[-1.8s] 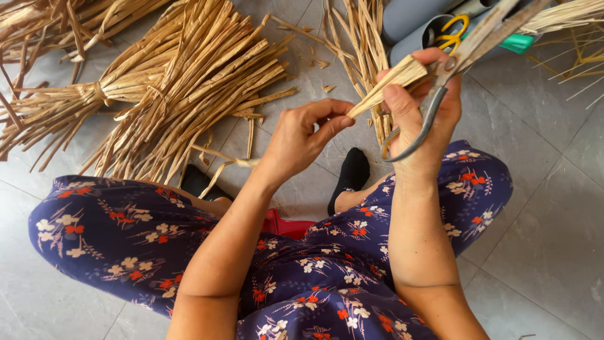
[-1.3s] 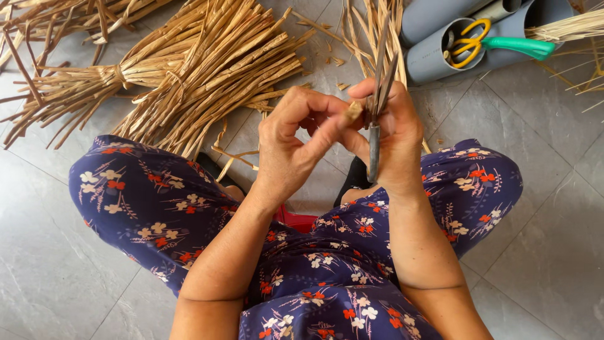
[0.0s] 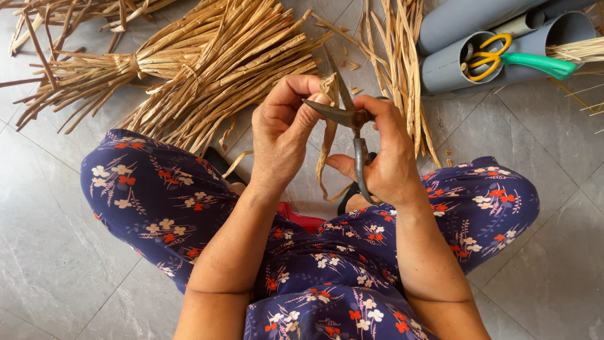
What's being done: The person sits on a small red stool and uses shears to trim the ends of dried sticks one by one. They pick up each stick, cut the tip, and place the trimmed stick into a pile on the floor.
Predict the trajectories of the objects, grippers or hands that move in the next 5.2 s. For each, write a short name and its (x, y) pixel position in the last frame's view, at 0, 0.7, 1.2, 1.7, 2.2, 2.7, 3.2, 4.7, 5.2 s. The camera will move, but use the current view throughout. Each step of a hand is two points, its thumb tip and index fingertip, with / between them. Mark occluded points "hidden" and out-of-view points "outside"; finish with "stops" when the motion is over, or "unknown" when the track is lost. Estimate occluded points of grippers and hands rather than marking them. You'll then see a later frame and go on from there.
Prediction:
metal shears: (357, 119) (354, 118) (353, 110) (354, 105) (434, 95) (422, 108) (440, 89) (460, 68) (436, 77)
dried stick: (327, 144) (334, 142) (334, 141) (317, 145) (387, 90) (411, 91) hidden hidden hidden
dried stick: hidden hidden hidden hidden hidden hidden hidden (408, 97) (369, 131)
left hand: (321, 99)/(322, 90) (321, 93)/(320, 90) (327, 95)/(326, 93) (324, 89)/(322, 86) (426, 208)/(431, 200) (363, 157)/(364, 153) (272, 98)/(273, 92) (394, 114)/(387, 100) (374, 92)/(377, 88)
right hand: (323, 162)/(357, 102) (325, 153)/(352, 108) (326, 147)/(349, 104) (333, 135)/(341, 114) (403, 130)/(402, 106) (420, 112)/(425, 100) (414, 107)/(427, 84) (408, 87)/(437, 61) (404, 100)/(421, 64)

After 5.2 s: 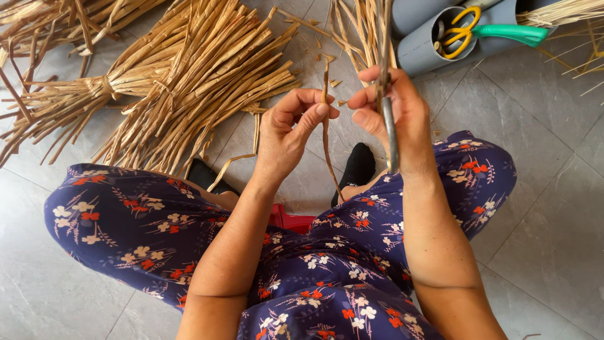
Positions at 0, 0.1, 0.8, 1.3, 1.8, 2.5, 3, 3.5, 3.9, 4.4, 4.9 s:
metal shears: (383, 87) (376, 90) (353, 98) (351, 96) (387, 72) (436, 83) (386, 102) (376, 96) (447, 59) (408, 90) (386, 91)
dried stick: (327, 146) (326, 147) (321, 144) (317, 138) (338, 89) hidden hidden hidden hidden hidden hidden
dried stick: hidden hidden hidden hidden hidden hidden hidden hidden (371, 87) (340, 126) (327, 90)
left hand: (325, 108)/(329, 102) (322, 106)/(330, 102) (326, 108)/(335, 103) (323, 104)/(333, 100) (371, 151)/(378, 141) (275, 99)/(274, 93) (238, 114)/(235, 106) (249, 98)/(245, 99) (327, 116)/(327, 115) (341, 110)/(344, 92) (326, 106)/(318, 96)
right hand: (354, 114)/(367, 74) (346, 120)/(361, 79) (328, 129)/(348, 87) (330, 125)/(341, 101) (364, 108)/(368, 89) (416, 100)/(435, 84) (367, 121)/(383, 93) (356, 115)/(369, 85) (398, 79)/(423, 59) (359, 118)/(379, 82) (349, 129)/(368, 80)

